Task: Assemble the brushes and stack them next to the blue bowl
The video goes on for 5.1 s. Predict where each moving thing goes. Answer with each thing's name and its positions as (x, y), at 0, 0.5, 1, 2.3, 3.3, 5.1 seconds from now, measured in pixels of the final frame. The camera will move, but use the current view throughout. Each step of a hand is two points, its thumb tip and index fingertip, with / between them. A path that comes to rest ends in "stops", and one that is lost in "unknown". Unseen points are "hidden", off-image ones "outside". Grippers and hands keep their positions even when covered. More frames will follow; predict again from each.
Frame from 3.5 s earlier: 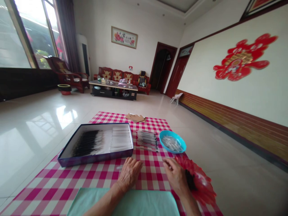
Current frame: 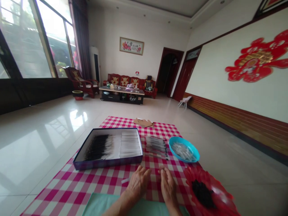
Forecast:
translucent pen-style brush barrel: (130, 179) (133, 175) (134, 176) (149, 177) (154, 174) (152, 186)
clear plastic cap: hidden hidden hidden (155, 176) (160, 170) (182, 150)
left hand: (147, 176)/(152, 175) (147, 174)/(150, 174) (150, 176)/(151, 176) (149, 174)/(149, 178) (155, 176)/(155, 179) (150, 185)/(151, 195)
right hand: (163, 169)/(162, 167) (157, 169)/(156, 167) (153, 174)/(152, 171) unknown

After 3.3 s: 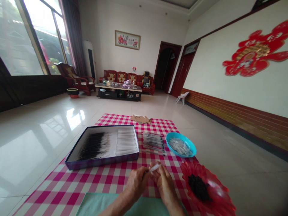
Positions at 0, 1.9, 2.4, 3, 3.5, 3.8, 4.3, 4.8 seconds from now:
translucent pen-style brush barrel: (150, 171) (147, 183) (147, 183) (126, 149) (128, 130) (130, 129) hidden hidden
clear plastic cap: (156, 167) (179, 145) (185, 139) hidden hidden hidden hidden hidden
left hand: (150, 173)/(151, 176) (146, 182)/(147, 192) (146, 183)/(146, 192) (131, 150)/(132, 151) (129, 132)/(130, 132) (132, 132)/(134, 131) (156, 159)/(157, 157) (152, 159)/(153, 160)
right hand: (161, 166)/(156, 162) (177, 144)/(176, 145) (182, 137)/(182, 134) (152, 167)/(150, 162) (151, 167)/(148, 163) (152, 166)/(149, 162) (167, 163)/(166, 159) (167, 163)/(164, 159)

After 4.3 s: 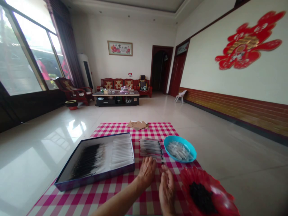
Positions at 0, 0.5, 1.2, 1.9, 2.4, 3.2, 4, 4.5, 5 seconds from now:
translucent pen-style brush barrel: (152, 161) (151, 164) (132, 190) (131, 180) (131, 182) (135, 170) (147, 182) (150, 185) (152, 192)
left hand: (154, 167)/(156, 165) (148, 169)/(150, 170) (143, 181)/(146, 183) (137, 178)/(139, 180) (139, 178)/(140, 182) (137, 173)/(138, 172) (143, 183)/(147, 176) (147, 189)/(151, 188) (153, 192)/(152, 199)
right hand: (164, 172)/(164, 166) (164, 172)/(161, 167) (148, 176)/(146, 179) (150, 176)/(150, 172) (152, 170)/(152, 168) (158, 182)/(155, 178) (157, 183)/(156, 183) (160, 182)/(157, 178) (162, 182)/(157, 180)

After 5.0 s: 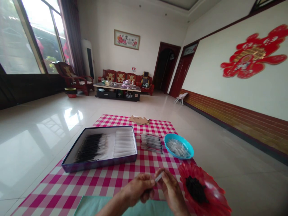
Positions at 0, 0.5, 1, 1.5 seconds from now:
translucent pen-style brush barrel: (154, 181) (151, 176) (153, 177) (145, 172)
clear plastic cap: (160, 176) (157, 173) (162, 167) (176, 145)
left hand: (155, 181)/(153, 186) (153, 176)/(152, 183) (151, 180)/(149, 185) (145, 172)/(145, 178)
right hand: (164, 173)/(159, 171) (161, 172)/(158, 171) (164, 166)/(161, 163) (175, 146)/(174, 144)

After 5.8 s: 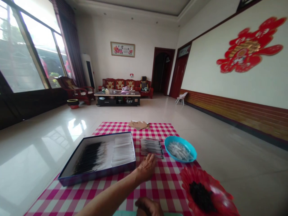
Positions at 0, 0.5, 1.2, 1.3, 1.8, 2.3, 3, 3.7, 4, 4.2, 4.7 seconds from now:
translucent pen-style brush barrel: (152, 157) (153, 167) (143, 185) (143, 185) (143, 184) (142, 185) (142, 185) (142, 186) (142, 187) (142, 187) (139, 186)
left hand: (153, 169)/(158, 161) (154, 167)/(155, 169) (150, 187)/(151, 188) (151, 187)/(152, 189) (149, 186)/(149, 190) (147, 186)/(148, 191) (147, 187)/(148, 191) (146, 187)/(147, 192) (146, 189)/(147, 193) (146, 188)/(146, 192) (148, 186)/(148, 188)

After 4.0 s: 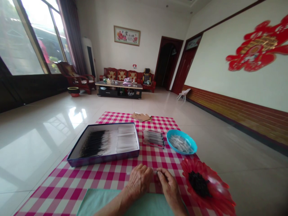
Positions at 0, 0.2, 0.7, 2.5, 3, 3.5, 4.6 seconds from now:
translucent pen-style brush barrel: (145, 172) (145, 172) (142, 171) (114, 160) (78, 142) (137, 164) (151, 176)
clear plastic cap: hidden hidden hidden hidden hidden (141, 175) (155, 175)
left hand: (149, 174)/(150, 177) (149, 173)/(149, 177) (151, 172)/(151, 174) (132, 160)/(132, 164) (98, 141)/(97, 145) (133, 142)/(135, 141) (149, 178)/(152, 178)
right hand: (159, 172)/(157, 170) (160, 173)/(158, 171) (189, 170)/(187, 166) (168, 171)/(167, 166) unknown

